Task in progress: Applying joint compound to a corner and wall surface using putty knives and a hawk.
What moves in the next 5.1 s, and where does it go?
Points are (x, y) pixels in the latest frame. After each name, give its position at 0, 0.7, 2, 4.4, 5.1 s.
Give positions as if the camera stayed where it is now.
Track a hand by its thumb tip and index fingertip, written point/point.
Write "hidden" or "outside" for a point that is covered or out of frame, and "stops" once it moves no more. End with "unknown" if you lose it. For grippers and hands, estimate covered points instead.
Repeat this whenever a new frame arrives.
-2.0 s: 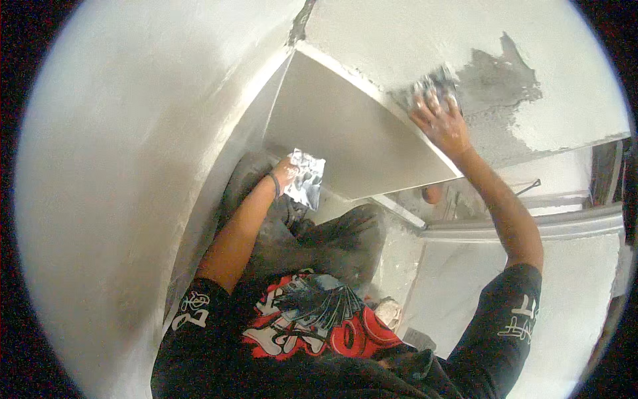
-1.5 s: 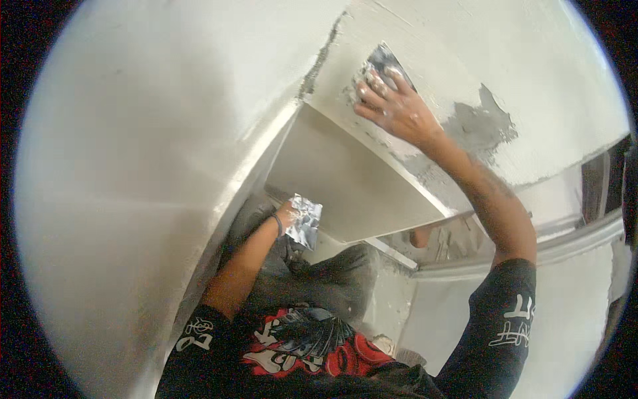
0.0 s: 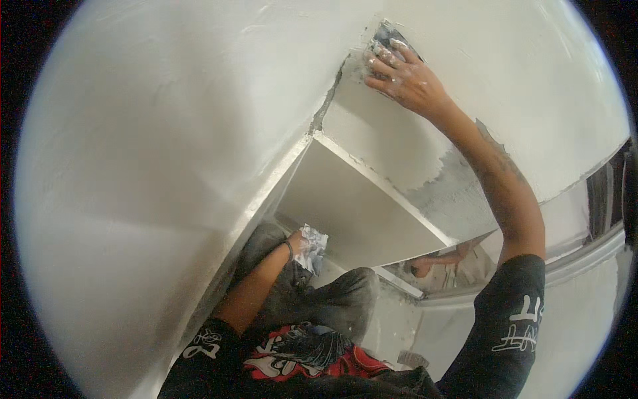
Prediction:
wide shiny steel putty blade: (311, 249) (296, 245) (316, 249) outside (342, 372)
dark steel putty blade: (391, 45) (475, 113) (451, 276) outside hidden
left hand: (304, 243)/(307, 241) (300, 236)/(304, 234) (298, 246)/(307, 238) (450, 396)/outside (348, 385)/(342, 383)
right hand: (372, 76)/(361, 73) (471, 149)/(456, 140) (439, 280)/(450, 269) outside outside

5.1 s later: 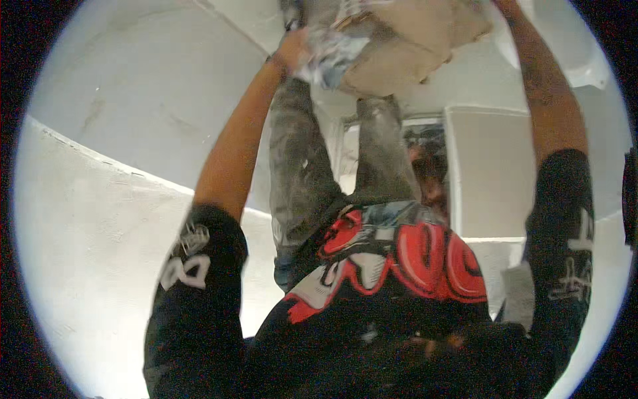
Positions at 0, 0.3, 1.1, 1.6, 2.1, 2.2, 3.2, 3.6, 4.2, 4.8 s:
wide shiny steel putty blade: (331, 56) (316, 45) (316, 65) (313, 63) (163, 6) outside outside outside outside outside
dark steel putty blade: hidden hidden (364, 47) (374, 70) outside outside outside hidden hidden hidden
torn paper sack of plaster: (409, 42) (387, 31) (355, 36) (352, 51) outside outside hidden hidden hidden hidden
left hand: (310, 48)/(308, 39) (322, 18)/(317, 9) (320, 49)/(314, 39) (302, 46)/(297, 33) outside outside (121, 11)/outside (231, 32)/(242, 26) outside outside
right hand: outside outside (355, 24)/(348, 2) (378, 50)/(380, 40) outside unknown

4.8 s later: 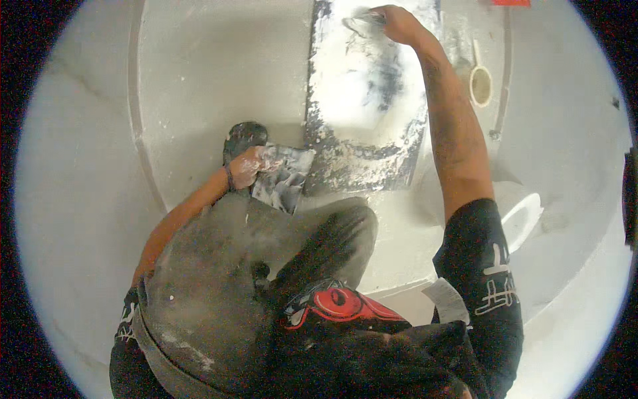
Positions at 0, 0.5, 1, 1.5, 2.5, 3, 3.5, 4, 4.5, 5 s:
wide shiny steel putty blade: (282, 177) (280, 175) (276, 174) (279, 172) (272, 171) (276, 168) (275, 165) (268, 176) (271, 177) (269, 161)
dark steel putty blade: (367, 19) (357, 78) (370, 46) (369, 104) (396, 86) (383, 96) (406, 126) (392, 51) (360, 60) (367, 119)
left hand: (266, 164)/(273, 159) (272, 168)/(284, 159) (267, 165)/(278, 156) (266, 163)/(276, 151) (263, 164)/(272, 153) (265, 160)/(275, 153) (260, 161)/(269, 147) (256, 170)/(265, 164) (257, 175)/(262, 164) (252, 153)/(260, 142)
right hand: (383, 27)/(370, 16) (375, 85)/(364, 75) (385, 59)/(383, 44) (372, 113)/(372, 99) (402, 91)/(399, 84) (368, 94)/(375, 79) (404, 121)/(406, 112) (395, 55)/(401, 55) (378, 71)/(361, 54) (385, 124)/(373, 110)

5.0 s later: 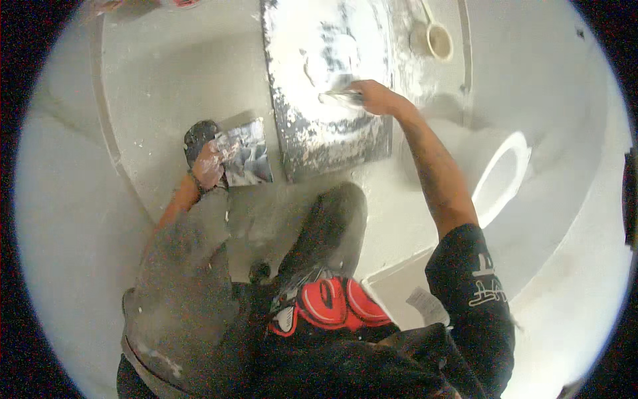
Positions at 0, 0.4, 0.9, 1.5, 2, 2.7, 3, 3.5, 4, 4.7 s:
dark steel putty blade: (342, 97) outside (353, 67) outside (328, 24) (339, 30) outside (352, 55) (364, 98) hidden
left hand: (226, 147)/(234, 135) (234, 154)/(235, 149) (235, 147)/(241, 139) (235, 155)/(240, 145) (231, 158)/(237, 145) (231, 155)/(236, 148) (232, 158)/(238, 149) (223, 156)/(226, 143) (237, 154)/(242, 141) (231, 157)/(237, 145)
right hand: (362, 98)/(348, 86) outside (344, 73)/(342, 57) outside (334, 26)/(322, 15) (348, 36)/(334, 30) outside (373, 64)/(361, 49) (364, 98)/(372, 82) (309, 49)/(318, 47)

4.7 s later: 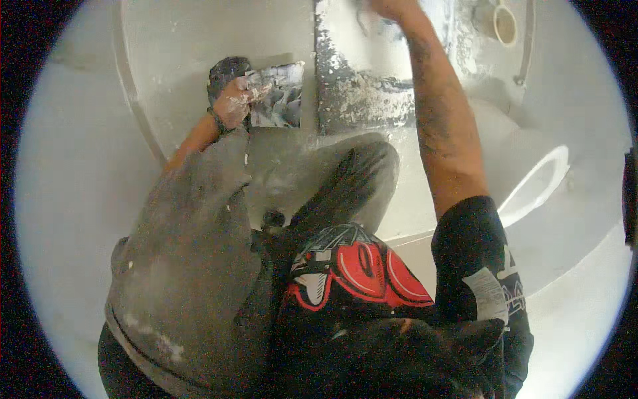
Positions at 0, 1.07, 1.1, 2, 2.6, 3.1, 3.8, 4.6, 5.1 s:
wide shiny steel putty blade: (275, 96) (270, 103) (268, 103) (273, 103) (275, 101) (342, 16) outside outside outside
dark steel putty blade: hidden (404, 8) (403, 12) (382, 10) (378, 7) (491, 40) (481, 26) (480, 28) (448, 36)
left hand: (256, 99)/(264, 88) (260, 103)/(268, 91) (260, 102)/(268, 91) (260, 101)/(268, 90) (252, 95)/(265, 87) (315, 15)/(337, 4) outside outside outside
right hand: outside (385, 13)/(386, 3) (384, 18)/(385, 9) (389, 17)/(387, 10) (391, 12)/(378, 7) (492, 52)/(508, 35) (472, 39)/(502, 29) (463, 43)/(492, 34) (430, 69)/(459, 26)

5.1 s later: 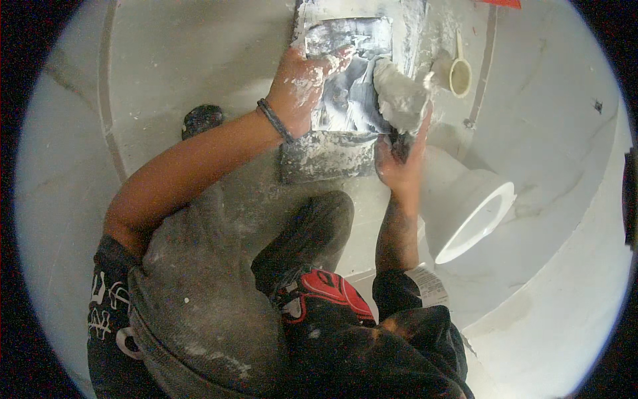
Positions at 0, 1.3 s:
wide shiny steel putty blade: (349, 76) (335, 83)
dark steel putty blade: (403, 112) (418, 133)
left hand: (339, 63)/(349, 52) (326, 68)/(336, 55)
right hand: (382, 141)/(414, 102) (393, 153)/(422, 125)

